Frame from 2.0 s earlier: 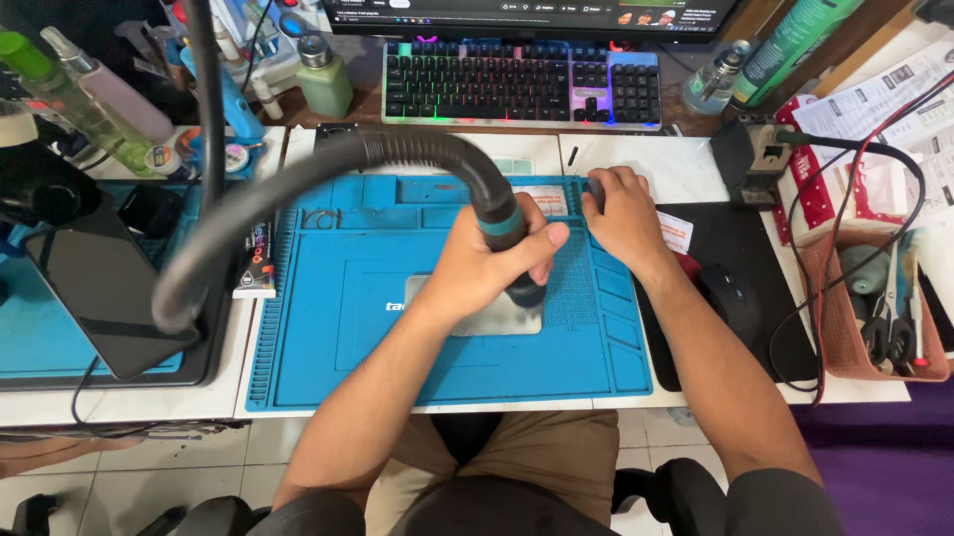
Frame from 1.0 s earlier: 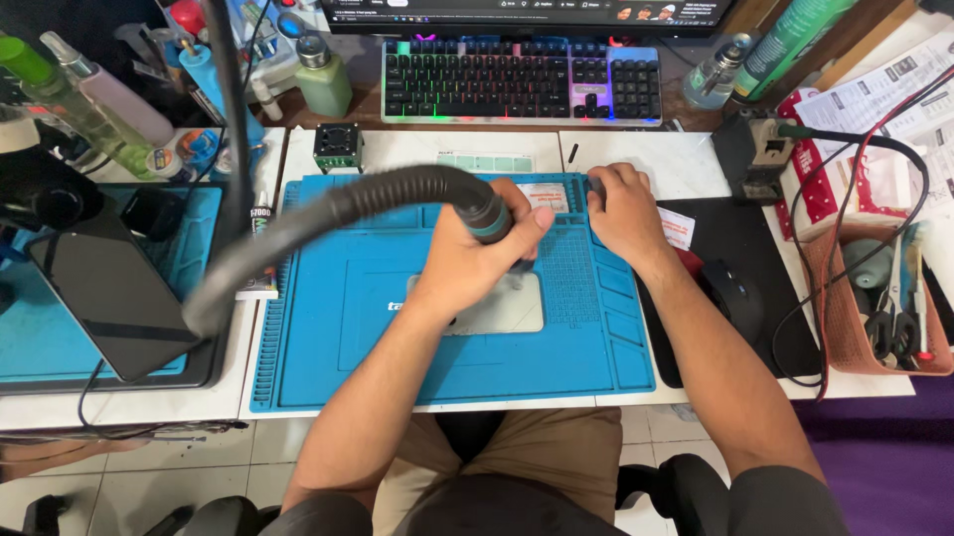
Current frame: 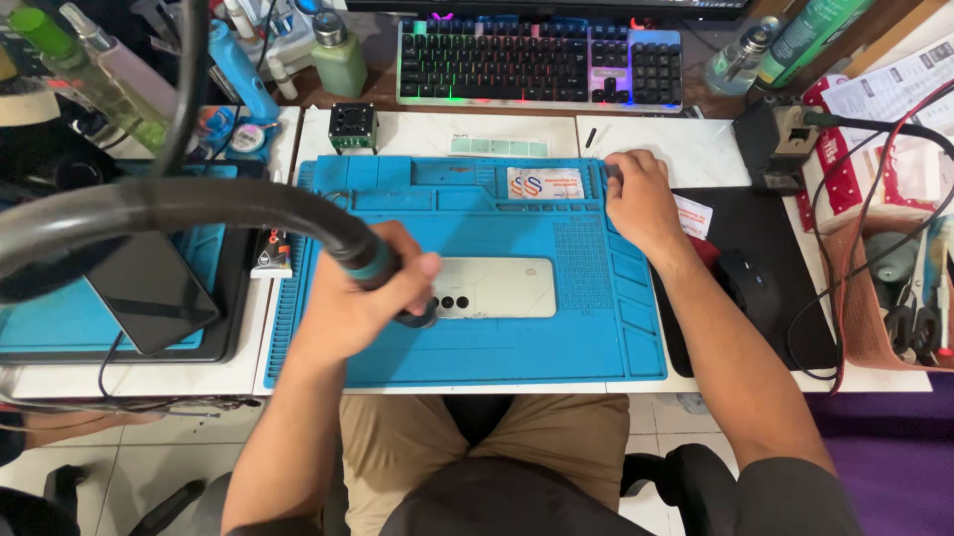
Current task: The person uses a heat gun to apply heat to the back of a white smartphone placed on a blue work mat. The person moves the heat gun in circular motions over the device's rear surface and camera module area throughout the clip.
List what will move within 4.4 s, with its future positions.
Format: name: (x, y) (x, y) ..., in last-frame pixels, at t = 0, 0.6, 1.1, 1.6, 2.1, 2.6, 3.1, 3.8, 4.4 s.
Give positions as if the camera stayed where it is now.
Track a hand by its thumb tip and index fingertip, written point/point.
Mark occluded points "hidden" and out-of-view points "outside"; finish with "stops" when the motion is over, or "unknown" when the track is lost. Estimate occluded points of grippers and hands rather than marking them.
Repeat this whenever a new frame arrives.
black heat gun with teal ring and hose: (382, 277) (423, 198) (561, 213) (537, 261) (413, 278) (364, 224) (432, 188) (570, 205) (544, 276)
left hand: (437, 262)/(417, 281) (477, 186)/(458, 202) (615, 217)/(587, 228) (595, 268)/(558, 277) (475, 277)/(445, 292) (422, 212)/(397, 228) (486, 175)/(463, 193) (625, 211)/(597, 224) (600, 293)/(563, 299)

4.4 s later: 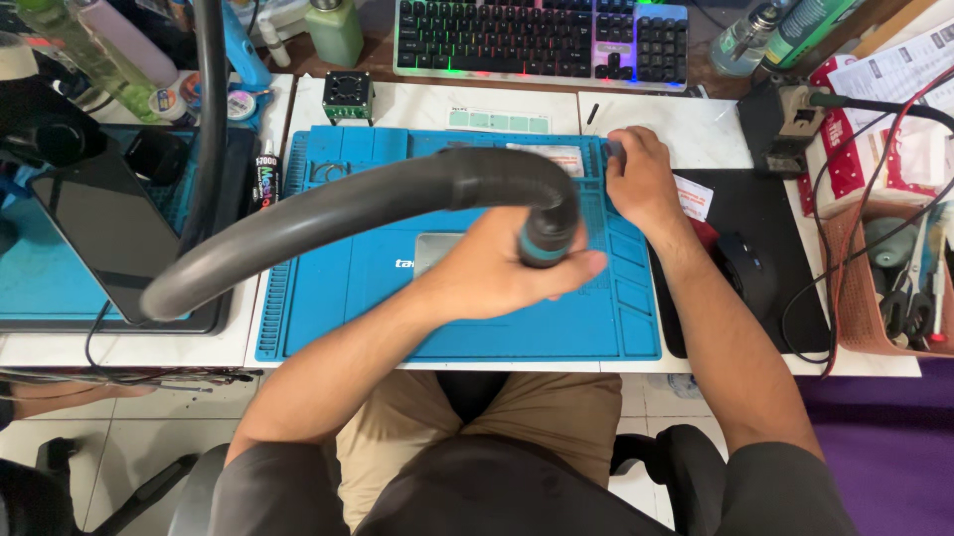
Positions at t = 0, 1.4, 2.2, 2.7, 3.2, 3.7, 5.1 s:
black heat gun with teal ring and hose: (543, 249) (486, 172) (223, 181) (490, 188) (256, 180) (446, 175) (483, 153)
small gray-blue cone-shaped tool: (614, 152) (616, 151) (623, 152) (623, 152) (623, 152) hidden (626, 127)
left hand: (599, 266)/(561, 273) (541, 165)/(517, 177) (282, 155)/(265, 178) (542, 176)/(515, 191) (316, 161)/(299, 179) (499, 171)/(477, 181) (539, 149)/(513, 162)
right hand: (615, 161)/(612, 136) (610, 162)/(612, 133) (727, 275)/(748, 244) (721, 277)/(746, 243) (793, 222)/(809, 205) (621, 111)/(621, 99) (615, 120)/(623, 106)

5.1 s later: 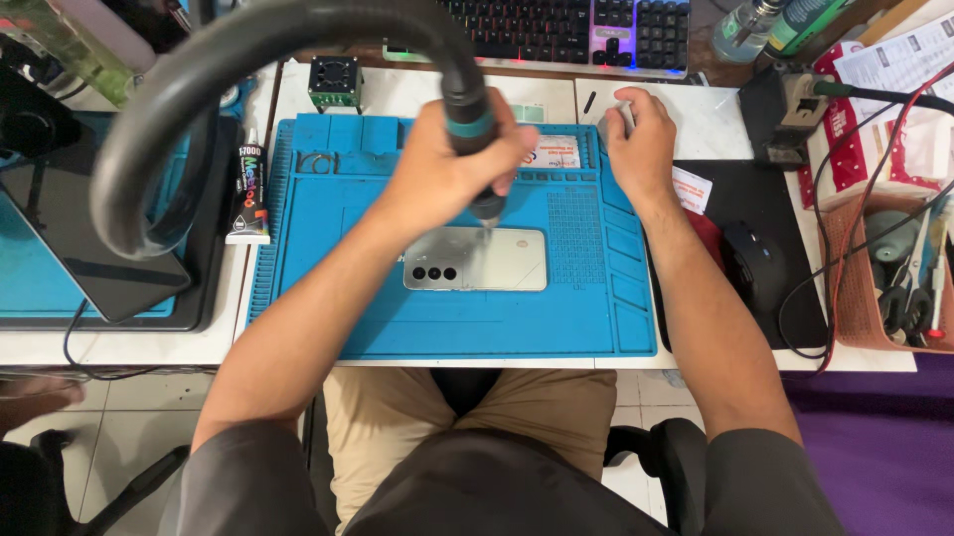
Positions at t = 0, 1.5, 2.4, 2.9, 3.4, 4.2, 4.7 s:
black heat gun with teal ring and hose: (474, 144) (389, 244) (569, 245) (443, 249) (344, 243) (428, 157) (566, 184)
left hand: (532, 141)/(505, 154) (457, 248)/(427, 263) (623, 267)/(589, 264) (507, 255)/(475, 264) (412, 245)/(385, 255) (491, 151)/(464, 163) (619, 192)/(591, 206)

